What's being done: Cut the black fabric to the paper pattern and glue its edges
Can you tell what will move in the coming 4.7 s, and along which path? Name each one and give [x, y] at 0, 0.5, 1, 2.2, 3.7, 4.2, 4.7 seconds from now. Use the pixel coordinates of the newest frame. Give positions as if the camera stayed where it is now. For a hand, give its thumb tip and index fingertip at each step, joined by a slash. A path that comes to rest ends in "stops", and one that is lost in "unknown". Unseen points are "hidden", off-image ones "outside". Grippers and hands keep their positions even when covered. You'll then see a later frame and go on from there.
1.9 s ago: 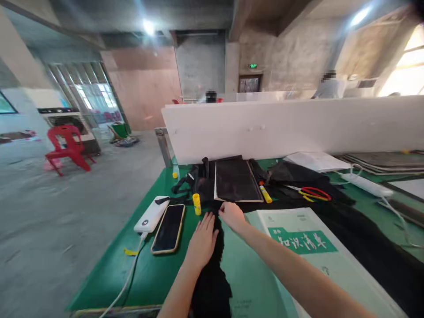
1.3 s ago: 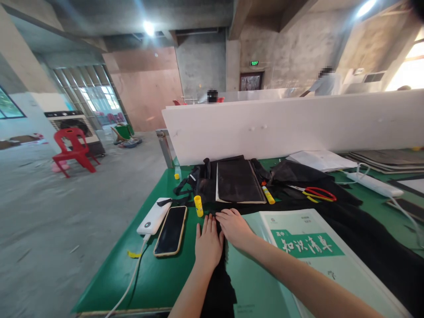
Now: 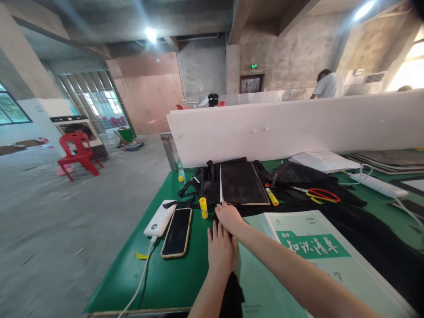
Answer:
large black fabric piece: [233, 286] [234, 288] [230, 288] [221, 282] [220, 282] [224, 286] [224, 293]
left hand: [232, 236]/[227, 223] [231, 236]/[226, 223] [226, 235]/[224, 227] [213, 228]/[217, 218] [213, 227]/[215, 226] [216, 236]/[216, 231] [217, 241]/[220, 231]
right hand: [220, 214]/[218, 212] [224, 212]/[222, 212] [223, 219]/[220, 219] [221, 228]/[220, 228] [230, 235]/[222, 234] [226, 240]/[216, 226] [231, 225]/[222, 217]

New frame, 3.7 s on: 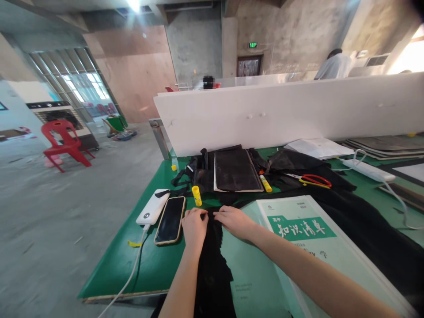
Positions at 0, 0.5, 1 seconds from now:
large black fabric piece: [212, 265] [215, 269] [215, 274]
left hand: [205, 215]/[207, 213] [208, 223]/[209, 218] [209, 227]/[212, 218]
right hand: [222, 222]/[215, 221] [217, 226]/[208, 213] [223, 212]/[214, 205]

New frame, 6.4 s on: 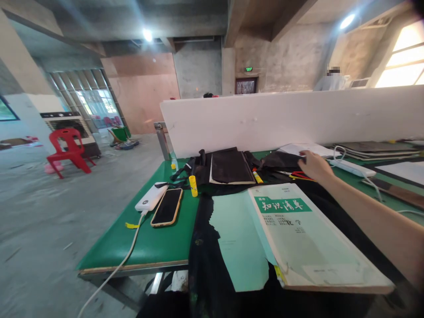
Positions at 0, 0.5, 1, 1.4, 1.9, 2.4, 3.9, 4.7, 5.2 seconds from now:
large black fabric piece: [206, 247] [206, 247] [211, 247] [205, 250] [205, 241] [206, 241] [204, 228] [205, 234] [205, 235]
yellow glue stick with white tip: [258, 177] [258, 177] [258, 177] [259, 167] [214, 182] [216, 179] [225, 177] [212, 186] [215, 187]

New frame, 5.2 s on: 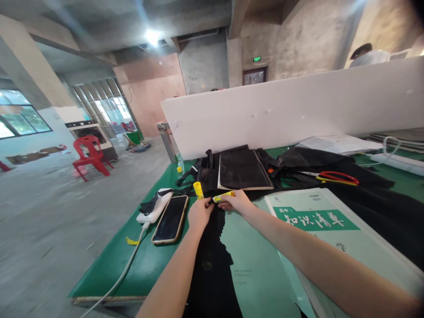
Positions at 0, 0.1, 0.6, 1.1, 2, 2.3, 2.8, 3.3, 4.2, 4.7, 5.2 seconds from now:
yellow glue stick with white tip: [224, 196] [224, 196] [222, 198] [223, 197] [221, 198] [221, 196] [223, 193] [228, 187] [271, 150] [305, 181] [305, 181]
left hand: [213, 205]/[213, 200] [212, 205]/[213, 202] [212, 206]/[212, 206] [212, 205]/[213, 204] [212, 205]/[213, 207] [212, 205]/[213, 205] [211, 204]/[210, 200] [209, 202]/[207, 195] [208, 203]/[207, 195] stops
right hand: [220, 197]/[220, 198] [220, 198]/[219, 198] [218, 202]/[218, 197] [219, 199]/[219, 195] [218, 199]/[218, 197] [218, 198]/[218, 197] [223, 188]/[223, 192] [233, 178]/[235, 188] [269, 156]/[275, 153] [248, 184]/[246, 180] [226, 197]/[224, 197]

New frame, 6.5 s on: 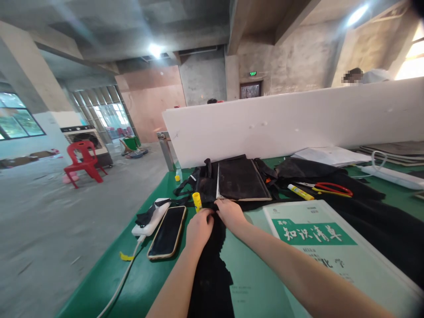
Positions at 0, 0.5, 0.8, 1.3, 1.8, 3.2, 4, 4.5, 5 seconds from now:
large black fabric piece: [212, 269] [213, 270] [214, 270] [215, 276] [216, 286] [224, 299] [216, 282] [226, 292] [224, 299]
left hand: [209, 217]/[214, 213] [210, 218]/[210, 210] [210, 217]/[210, 210] [211, 221]/[210, 212] [216, 225]/[217, 222] [225, 227]/[217, 214] [215, 228]/[217, 216] [230, 226]/[217, 215] [230, 244]/[218, 225]
right hand: [220, 209]/[216, 205] [218, 208]/[215, 205] [219, 207]/[218, 204] [221, 209]/[218, 202] [220, 213]/[219, 205] [217, 213]/[214, 214] [220, 213]/[217, 208] stops

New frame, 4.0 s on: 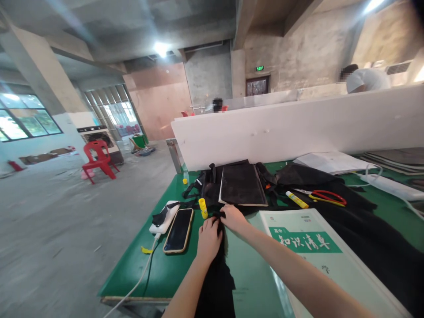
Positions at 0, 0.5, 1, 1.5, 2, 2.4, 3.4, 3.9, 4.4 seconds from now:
large black fabric piece: [219, 274] [226, 282] [225, 287] [222, 280] [217, 274] [217, 276] [216, 271] stops
yellow capped glue stick: [203, 208] [203, 208] [203, 208] [203, 208] [203, 208] [203, 208] [203, 208] [198, 203] [196, 203]
left hand: [218, 230]/[220, 220] [230, 229]/[220, 219] [230, 244]/[221, 228] [217, 232]/[218, 224] [211, 222]/[217, 212] [209, 228]/[217, 220] [211, 213]/[214, 206] [212, 213]/[212, 209] [214, 212]/[213, 213]
right hand: [222, 217]/[220, 213] [220, 215]/[221, 213] [220, 214]/[218, 212] [218, 220]/[219, 221] [220, 220]/[219, 219] [222, 219]/[222, 219] [224, 216]/[220, 210] [220, 219]/[219, 208] [221, 214]/[219, 213]

